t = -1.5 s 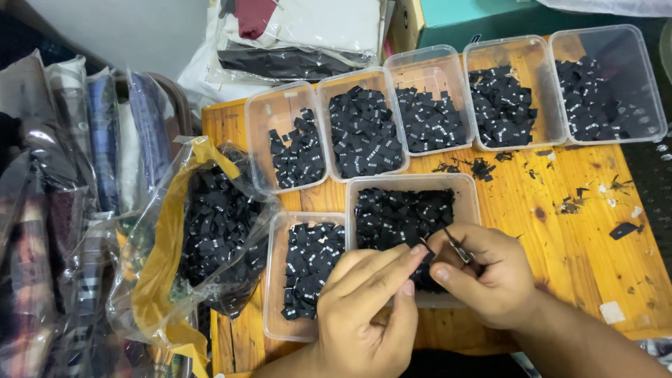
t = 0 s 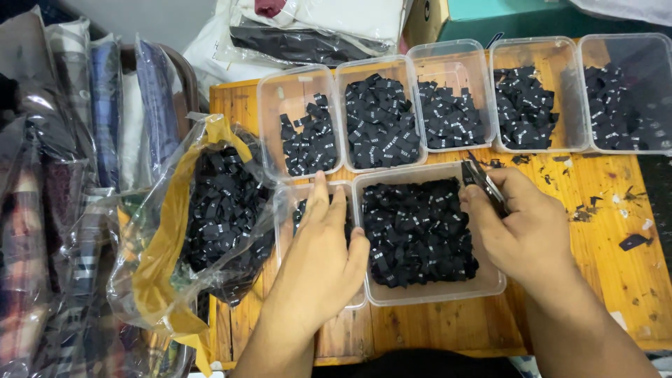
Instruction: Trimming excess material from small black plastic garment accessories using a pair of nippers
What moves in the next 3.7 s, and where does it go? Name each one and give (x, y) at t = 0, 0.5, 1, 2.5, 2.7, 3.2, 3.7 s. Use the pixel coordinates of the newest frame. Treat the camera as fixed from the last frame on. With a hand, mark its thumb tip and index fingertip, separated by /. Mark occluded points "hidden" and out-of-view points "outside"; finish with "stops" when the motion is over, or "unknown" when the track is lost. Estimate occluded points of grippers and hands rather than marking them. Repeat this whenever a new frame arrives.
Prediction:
black metal nippers: (485, 186) (447, 258) (440, 245) (426, 258) (426, 257) (462, 250) (466, 221)
small black garment tag: hidden (409, 262) (400, 244) (399, 251) (398, 251) (420, 256) hidden
left hand: (357, 230)/(343, 189) (411, 264)/(425, 253) (398, 250)/(389, 243) (392, 254)/(372, 231) (393, 253)/(372, 232) (412, 260)/(391, 242) (379, 245)/(366, 234)
right hand: (474, 192)/(480, 191) (426, 269)/(431, 269) (450, 256)/(431, 260) (427, 273)/(422, 265) (426, 272)/(421, 266) (442, 260)/(431, 247) (438, 235)/(444, 248)

